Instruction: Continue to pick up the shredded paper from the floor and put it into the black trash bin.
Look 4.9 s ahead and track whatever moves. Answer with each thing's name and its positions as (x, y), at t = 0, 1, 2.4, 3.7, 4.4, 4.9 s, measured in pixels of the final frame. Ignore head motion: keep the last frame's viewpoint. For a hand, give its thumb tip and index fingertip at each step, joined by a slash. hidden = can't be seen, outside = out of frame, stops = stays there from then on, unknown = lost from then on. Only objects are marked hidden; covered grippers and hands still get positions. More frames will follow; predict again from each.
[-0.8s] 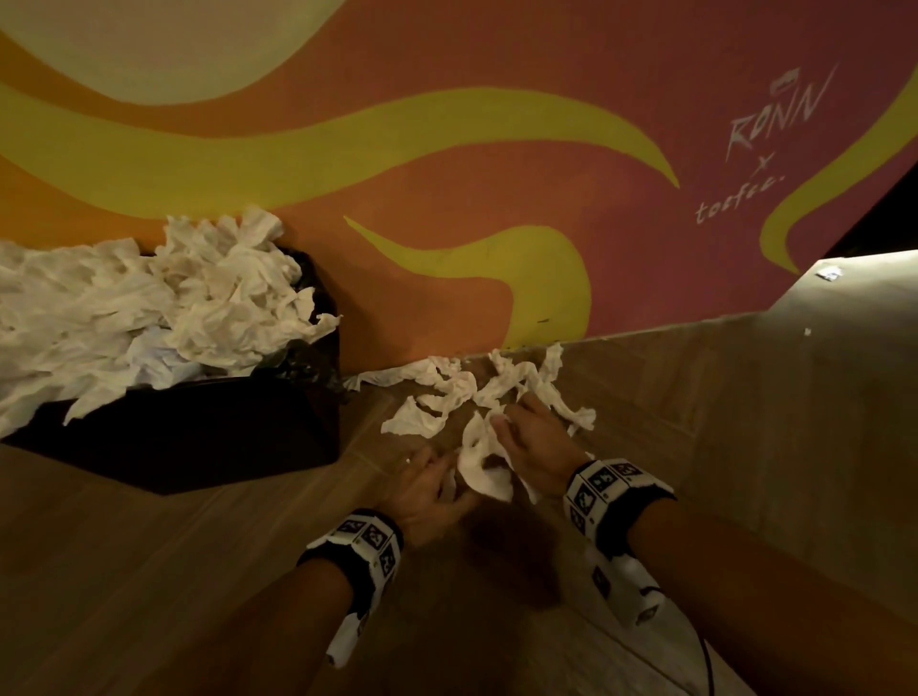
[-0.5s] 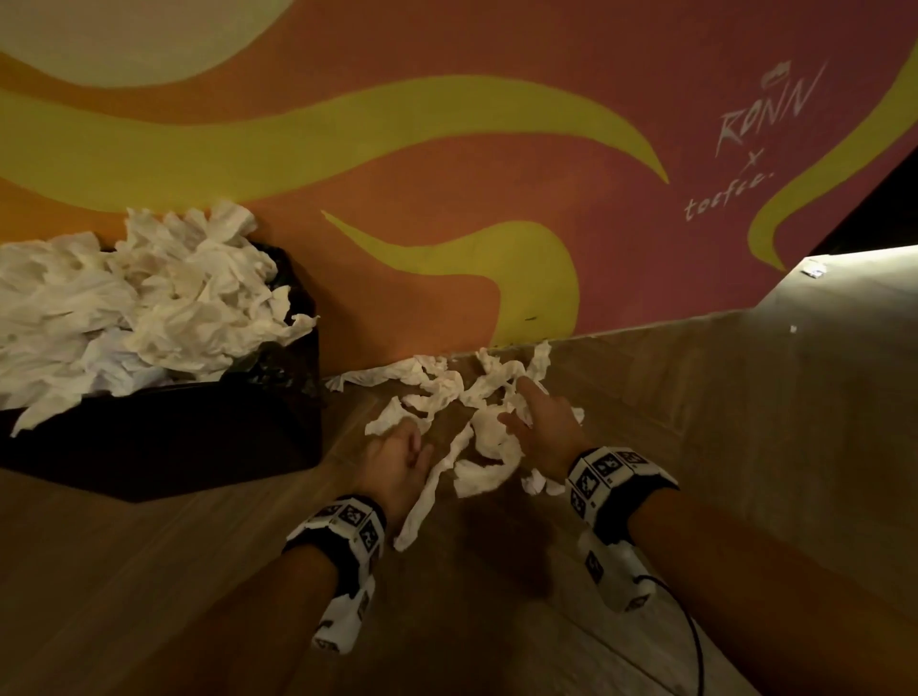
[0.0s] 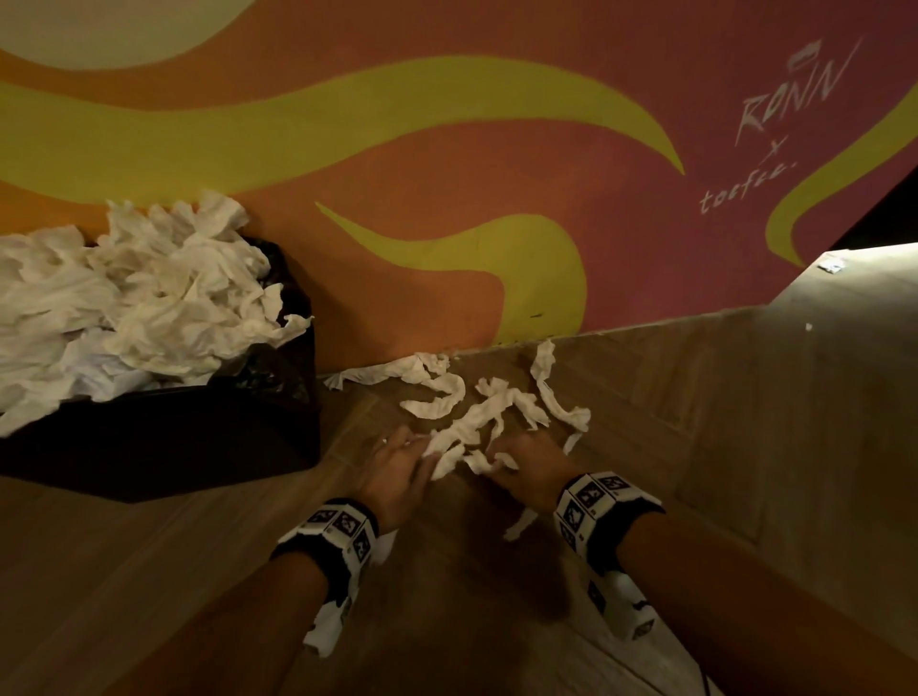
handful of white shredded paper: (439, 448) (474, 452) (469, 469) (425, 405) (400, 397) (434, 409)
handful of white shredded paper: (499, 423) (573, 404) (580, 428) (527, 407) (453, 425) (500, 439)
left hand: (436, 453)/(432, 459) (476, 457)/(471, 433) (464, 485)/(481, 454) (393, 404)/(399, 393) (398, 400)/(411, 378) (424, 412)/(430, 392)
right hand: (490, 464)/(492, 465) (547, 403)/(581, 371) (550, 418)/(571, 429) (547, 421)/(550, 423) (449, 449)/(441, 408) (504, 462)/(494, 433)

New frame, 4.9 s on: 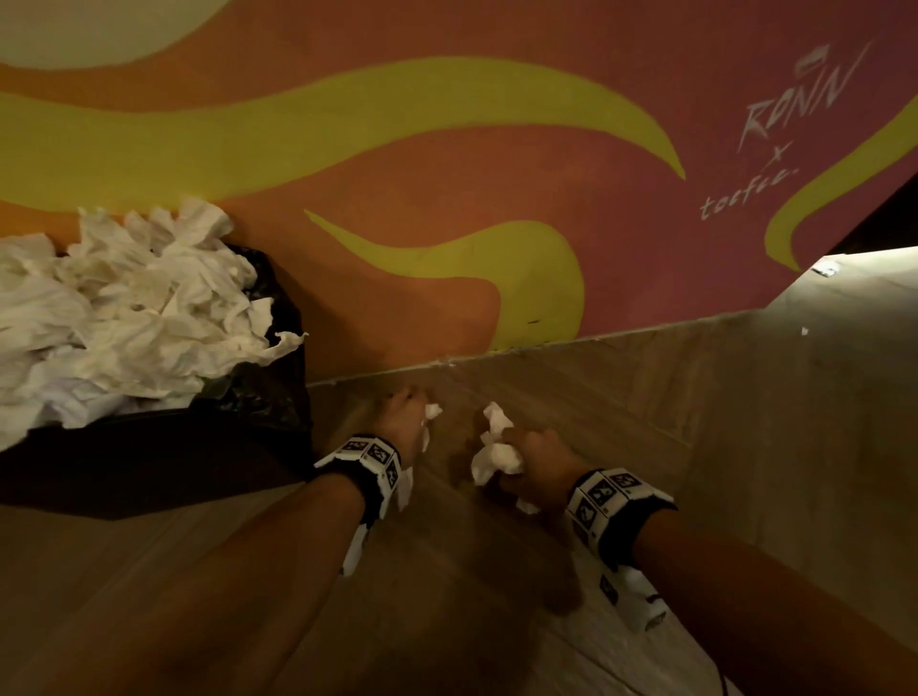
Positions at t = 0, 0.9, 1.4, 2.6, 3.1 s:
handful of white shredded paper: (429, 419) outside hidden hidden hidden
handful of white shredded paper: (496, 449) (143, 183) (88, 276) hidden hidden
heap of white shredded paper: (129, 316) (129, 316) (71, 353) (69, 317) (100, 320)
left hand: (418, 422)/(425, 400) outside outside (19, 388)/(32, 305) (30, 369)/(60, 332)
right hand: (501, 473)/(490, 443) (119, 202)/(157, 184) (76, 294)/(138, 258) (66, 373)/(69, 321) (116, 360)/(141, 351)

